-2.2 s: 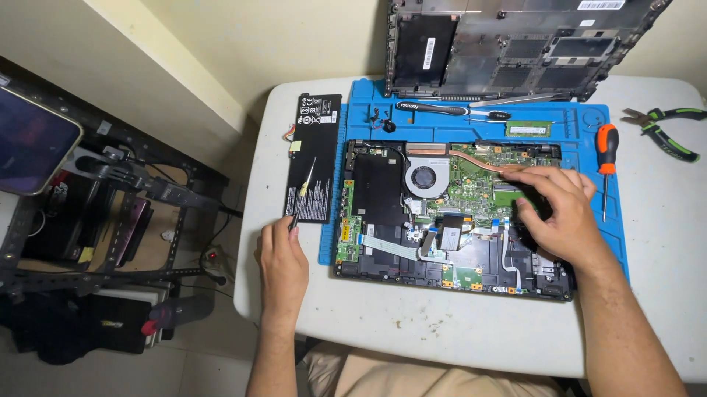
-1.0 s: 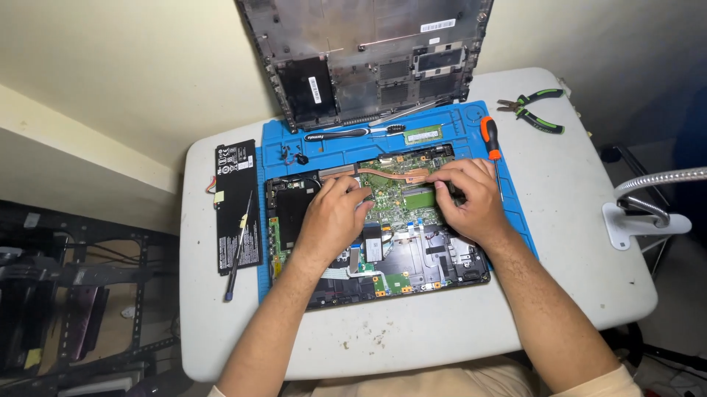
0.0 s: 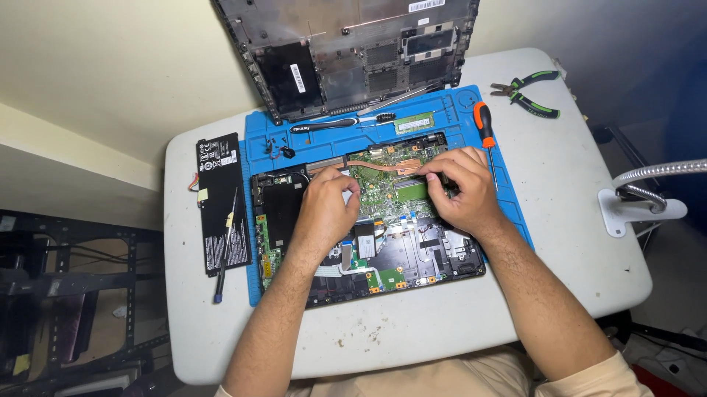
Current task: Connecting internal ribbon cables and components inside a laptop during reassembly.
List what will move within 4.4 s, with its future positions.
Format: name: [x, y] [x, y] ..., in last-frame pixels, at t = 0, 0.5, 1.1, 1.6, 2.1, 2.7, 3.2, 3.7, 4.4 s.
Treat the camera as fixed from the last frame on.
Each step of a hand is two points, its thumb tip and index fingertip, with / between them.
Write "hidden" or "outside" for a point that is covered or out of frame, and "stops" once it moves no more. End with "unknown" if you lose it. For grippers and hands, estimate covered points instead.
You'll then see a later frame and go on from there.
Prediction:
thin black-handled screwdriver with yellow tape: [228, 241] [228, 241] [228, 241] [228, 241] [228, 241] [226, 233] [344, 259] [352, 274] [347, 272]
left hand: [355, 195]/[357, 194] [356, 196]/[356, 193] [355, 196]/[355, 194] [358, 195]/[358, 197] [310, 194]/[311, 183] [223, 260]/[218, 257] [323, 303]/[337, 312] [333, 310]/[352, 323] [327, 307]/[323, 299]
right hand: [427, 171]/[421, 174] [421, 176]/[415, 178] [421, 177]/[414, 179] [420, 173]/[411, 175] [428, 171]/[417, 167] [424, 180]/[418, 173] [356, 279]/[355, 253] [347, 282]/[354, 270] [391, 261]/[389, 261]

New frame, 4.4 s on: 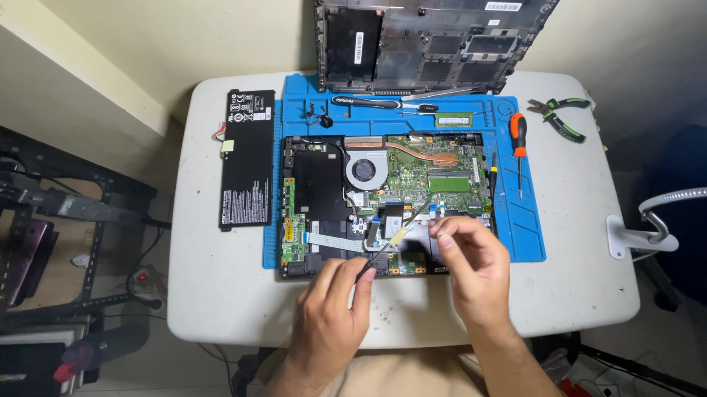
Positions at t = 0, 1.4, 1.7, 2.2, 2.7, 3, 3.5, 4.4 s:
thin black-handled screwdriver with yellow tape: [392, 243] [372, 262] [366, 257] [311, 201] [330, 147] [362, 160] [377, 169] [397, 181]
left hand: [370, 273]/[366, 265] [321, 269]/[346, 265] [321, 262]/[342, 258] [289, 221]/[282, 207] [291, 134]/[319, 141] [333, 130]/[345, 153] [360, 154]/[365, 162] [392, 155]/[391, 157]
right hand: [441, 238]/[438, 238] [436, 240]/[431, 241] [427, 234]/[422, 235] [425, 186]/[425, 161] [424, 197]/[412, 179] stops

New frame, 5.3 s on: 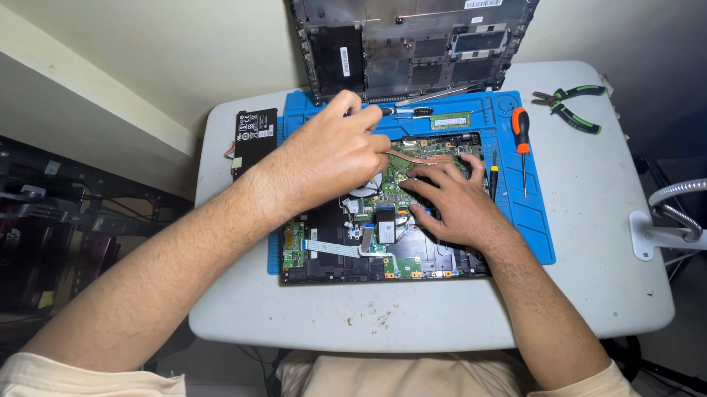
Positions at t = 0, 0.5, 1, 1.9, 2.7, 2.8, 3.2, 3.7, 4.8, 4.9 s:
left hand: [381, 163]/[368, 160] [367, 167]/[355, 161] [383, 159]/[377, 163] [367, 154]/[357, 159] [372, 157]/[365, 160] [374, 158]/[370, 162] [369, 156]/[359, 164] [366, 156]/[354, 164] [383, 146]/[377, 163] [384, 141]/[376, 159]

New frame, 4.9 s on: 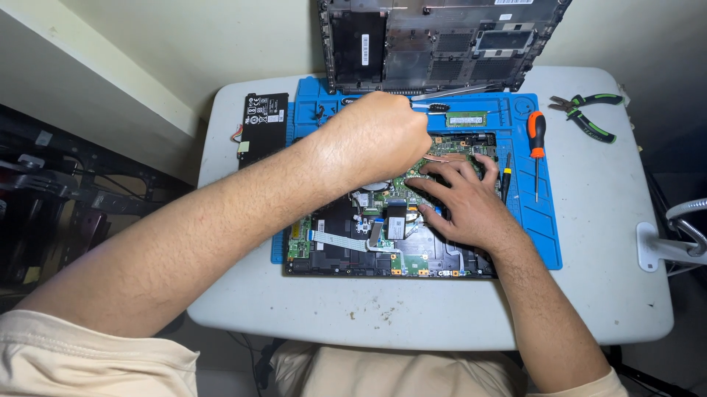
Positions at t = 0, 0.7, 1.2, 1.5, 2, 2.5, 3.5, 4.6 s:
left hand: [405, 134]/[396, 152] [419, 153]/[406, 153] [408, 140]/[394, 151] [406, 136]/[395, 151] [408, 137]/[393, 152] [406, 144]/[387, 149] [409, 139]/[396, 153] [394, 210]/[393, 200]
right hand: [420, 205]/[410, 184] [420, 205]/[412, 185] [419, 205]/[410, 184] [420, 206]/[409, 185] [419, 205]/[410, 184] [419, 206]/[410, 185] [419, 206]/[410, 185] [430, 196]/[434, 193]

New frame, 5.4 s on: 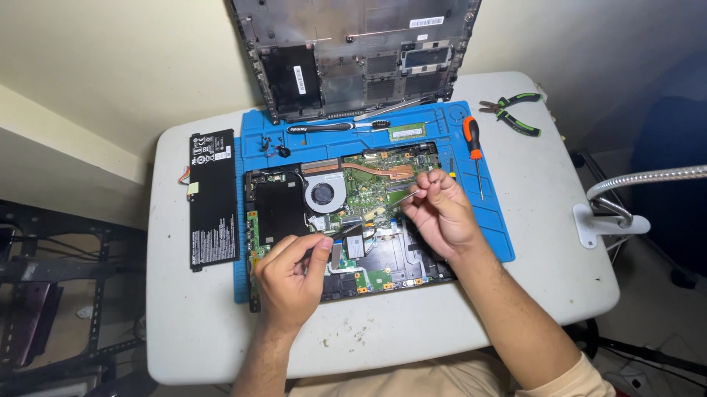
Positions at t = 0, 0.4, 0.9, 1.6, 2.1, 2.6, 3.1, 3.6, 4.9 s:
thin black-handled screwdriver with yellow tape: [367, 218] [376, 219] [377, 216] [371, 222] [261, 184] [276, 175] [280, 175] [295, 176] [295, 174]
left hand: [326, 240]/[329, 243] [336, 242]/[337, 241] [339, 240]/[339, 240] [341, 245]/[336, 238] [234, 189]/[227, 184] [255, 162]/[255, 165] [265, 163]/[260, 165] [294, 166]/[262, 159] [284, 153]/[279, 156]
right hand: [431, 183]/[431, 182] [427, 196]/[429, 190] [426, 190]/[428, 186] [420, 191]/[412, 185] [378, 213]/[380, 191] [379, 213]/[379, 192] [379, 212]/[379, 192] [378, 216]/[381, 196] [408, 178]/[416, 172]

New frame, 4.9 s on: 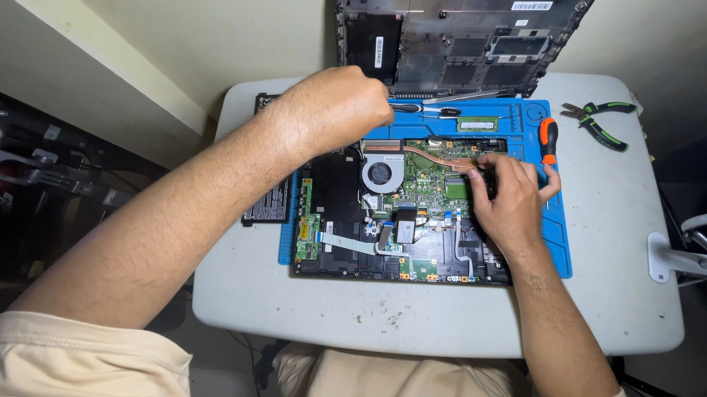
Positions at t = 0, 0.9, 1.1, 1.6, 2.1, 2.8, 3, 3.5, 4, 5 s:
thin black-handled screwdriver with yellow tape: [360, 148] [358, 150] [357, 146] [360, 144] [361, 142] [358, 137] [358, 135] [315, 95] [273, 170] [280, 182]
left hand: [352, 124]/[348, 126] [355, 121]/[344, 125] [347, 113]/[338, 126] [345, 107]/[344, 124] [351, 103]/[344, 123] [356, 130]/[337, 115] [355, 132]/[341, 118] [280, 102]/[268, 113] [271, 194]/[267, 184] [354, 216]/[373, 218]
right hand: [472, 170]/[481, 166] [480, 167]/[486, 160] [479, 167]/[484, 162] [477, 169]/[483, 162] [476, 170]/[481, 163] [474, 170]/[479, 162] [471, 171]/[477, 162] [464, 176]/[473, 164] [462, 181]/[472, 165] [409, 222]/[402, 221]

